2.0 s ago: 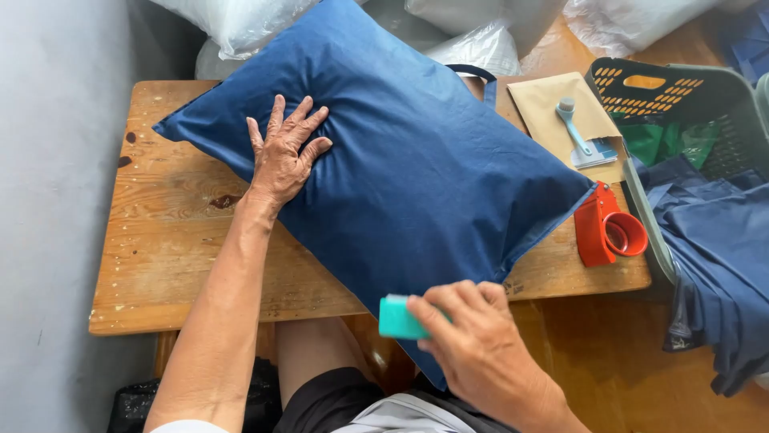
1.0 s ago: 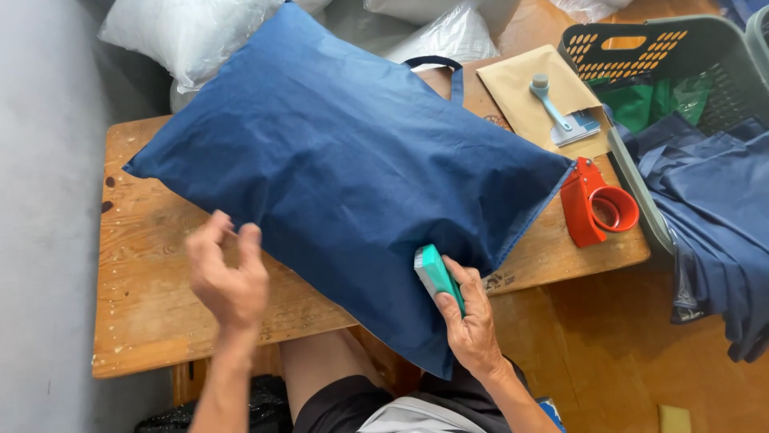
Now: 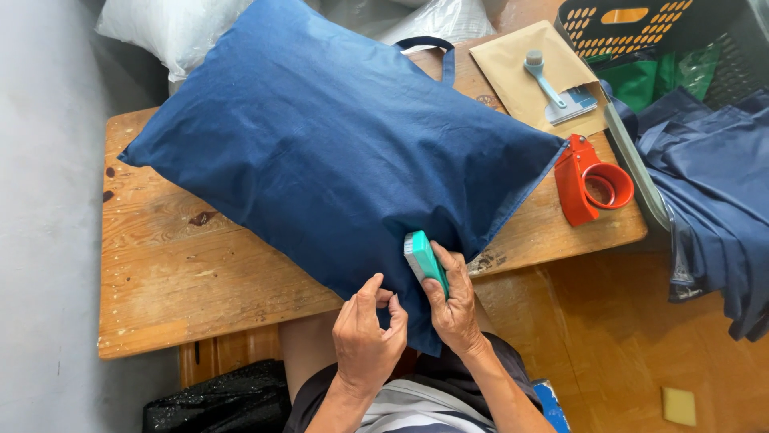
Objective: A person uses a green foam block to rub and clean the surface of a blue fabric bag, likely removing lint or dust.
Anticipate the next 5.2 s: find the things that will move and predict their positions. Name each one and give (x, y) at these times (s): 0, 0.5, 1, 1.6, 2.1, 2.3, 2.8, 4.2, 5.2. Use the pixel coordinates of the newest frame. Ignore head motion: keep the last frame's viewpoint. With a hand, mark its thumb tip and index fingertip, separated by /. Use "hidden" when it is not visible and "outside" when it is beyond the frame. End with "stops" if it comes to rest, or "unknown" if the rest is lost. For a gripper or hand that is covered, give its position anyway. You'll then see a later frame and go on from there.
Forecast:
blue stuffed fabric bag: (350, 152) (350, 152) (350, 152) (350, 152) (350, 152) (350, 152) (337, 158) (325, 182) (325, 179)
green block brush: (425, 263) (425, 264) (407, 278) (367, 292) (392, 290) (398, 255) (403, 234) (477, 176) (300, 290)
left hand: (389, 298)/(380, 276) (385, 299)/(385, 295) (342, 369)/(340, 365) (286, 376)/(272, 351) (316, 356)/(274, 330) (293, 329)/(295, 356) (242, 187)/(242, 193) (311, 309)/(304, 287) (204, 237)/(190, 220)
right hand: (429, 280)/(434, 244) (430, 279)/(433, 245) (413, 295)/(419, 262) (386, 307)/(360, 279) (397, 308)/(400, 264) (403, 272)/(414, 232) (404, 249)/(412, 212) (469, 179)/(491, 167) (306, 305)/(299, 266)

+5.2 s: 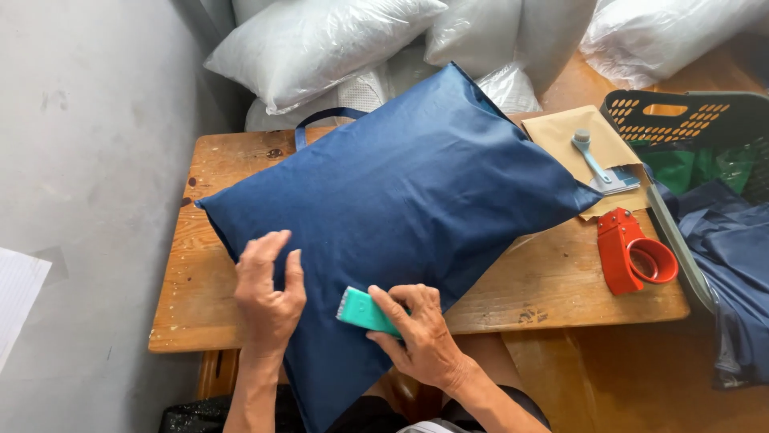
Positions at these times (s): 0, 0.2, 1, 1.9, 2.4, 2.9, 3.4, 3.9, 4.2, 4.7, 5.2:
left hand: (292, 251)/(286, 235) (315, 244)/(316, 216) (323, 247)/(328, 217) (332, 270)/(343, 220) (335, 268)/(336, 216) (337, 269)/(339, 218) (329, 271)/(310, 232) (311, 284)/(286, 255) (346, 269)/(312, 245) (330, 261)/(309, 248) (319, 280)/(299, 260)

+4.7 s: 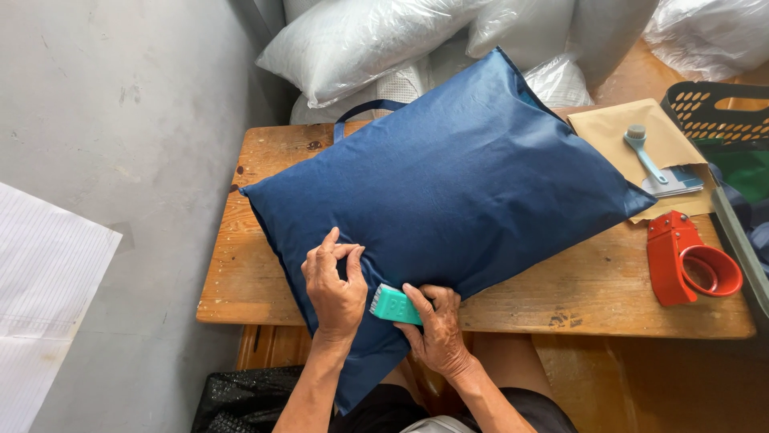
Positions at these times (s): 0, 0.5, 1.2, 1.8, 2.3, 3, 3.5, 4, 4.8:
blue stuffed fabric bag: (431, 209) (431, 209) (431, 209) (431, 209) (431, 209) (427, 193) (435, 195) (436, 197) (449, 199)
green block brush: (399, 307) (398, 306) (399, 307) (400, 251) (430, 203) (464, 148) (393, 253) (315, 309) (310, 162)
left hand: (357, 246)/(337, 231) (344, 263)/(325, 241) (354, 250)/(348, 207) (326, 286)/(307, 253) (304, 381)/(281, 348) (373, 291)/(346, 264) (371, 303)/(360, 281) (383, 311)/(369, 289) (392, 303)/(366, 278)
right hand: (396, 319)/(407, 287) (395, 317)/(406, 287) (396, 319)/(406, 288) (399, 269)/(414, 228) (348, 416)/(355, 427) (461, 163)/(480, 127) (407, 274)/(390, 228) (324, 326)/(318, 294) (317, 181)/(305, 153)

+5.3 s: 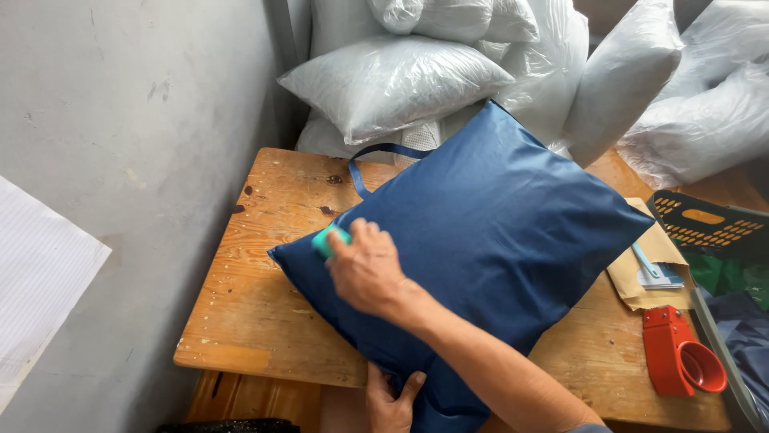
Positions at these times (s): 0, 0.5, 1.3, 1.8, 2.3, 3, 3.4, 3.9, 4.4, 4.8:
blue stuffed fabric bag: (464, 255) (464, 259) (458, 261) (457, 258) (463, 258) (461, 259) (454, 259) (450, 261) (448, 257) (440, 262)
green block brush: (335, 242) (459, 137) (462, 135) (317, 358) (444, 129) (321, 274) (449, 195) (444, 262) (440, 320) (510, 274)
right hand: (330, 261)/(335, 238) (452, 149)/(460, 142) (454, 147)/(471, 124) (325, 367)/(311, 343) (436, 135)/(445, 128) (320, 285)/(311, 255) (444, 211)/(460, 190) (448, 284)/(462, 248) (441, 337)/(450, 303) (512, 294)/(535, 262)

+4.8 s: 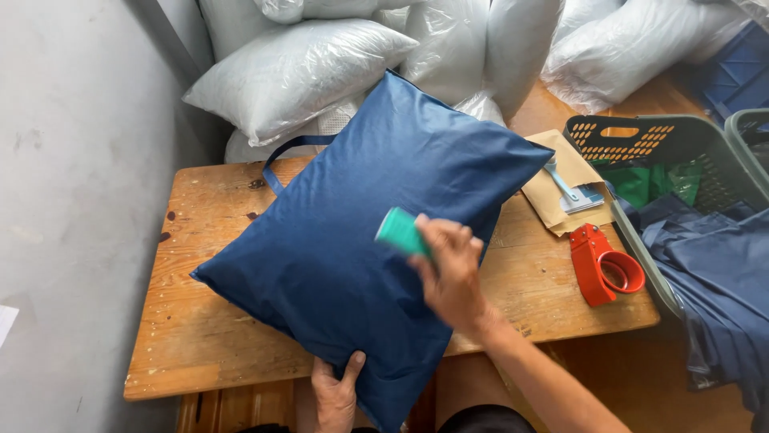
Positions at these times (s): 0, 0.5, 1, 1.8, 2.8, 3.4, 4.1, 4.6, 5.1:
blue stuffed fabric bag: (370, 238) (370, 233) (370, 234) (385, 230) stops
green block brush: (406, 235) (377, 342) (438, 213) (352, 301) (454, 269) (456, 221) (494, 267) (447, 272) (494, 301)
left hand: (361, 352)/(340, 329) (356, 357)/(341, 337) (357, 351)/(341, 332) (322, 358)/(343, 339) (403, 253)/(385, 210) (402, 257)/(386, 212) stops
right hand: (415, 253)/(423, 217) (383, 360)/(381, 323) (445, 227)/(445, 198) (369, 308)/(353, 287) (444, 273)/(467, 236) (446, 219)/(467, 187) (483, 266)/(497, 239) (437, 274)/(458, 238) (486, 305)/(507, 268)

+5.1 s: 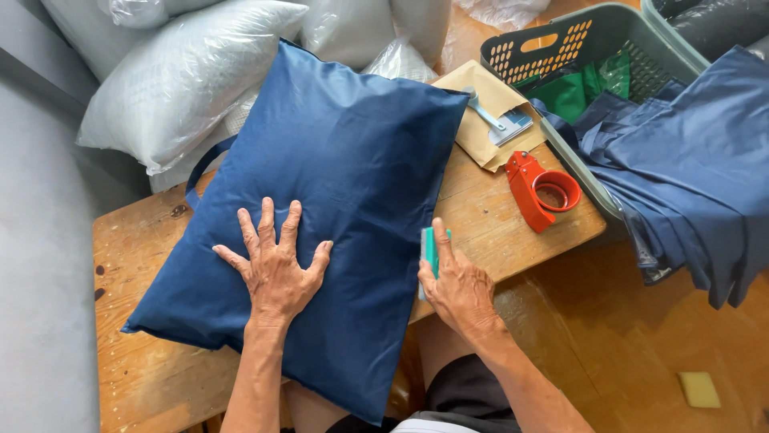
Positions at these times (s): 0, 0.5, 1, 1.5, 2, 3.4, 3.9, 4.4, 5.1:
blue stuffed fabric bag: (312, 224) (312, 224) (312, 224) (312, 224) (312, 224) (312, 224) (304, 210) (302, 194) (308, 191)
green block brush: (433, 256) (406, 244) (407, 242) (409, 243) (409, 245) (406, 263) (375, 253) (381, 233) (386, 266)
left hand: (328, 244)/(298, 205) (329, 243)/(300, 203) (384, 201)/(348, 158) (385, 223)/(351, 162) (366, 255)/(348, 206) (343, 250)/(312, 199) (311, 296)/(225, 287) (304, 260)/(225, 247) (321, 268)/(308, 235)
right hand: (425, 263)/(437, 219) (396, 244)/(411, 210) (397, 247)/(412, 212) (397, 248)/(413, 212) (395, 246)/(417, 211) (397, 269)/(405, 230) (365, 259)/(377, 215) (372, 236)/(377, 199) (375, 269)/(386, 233)

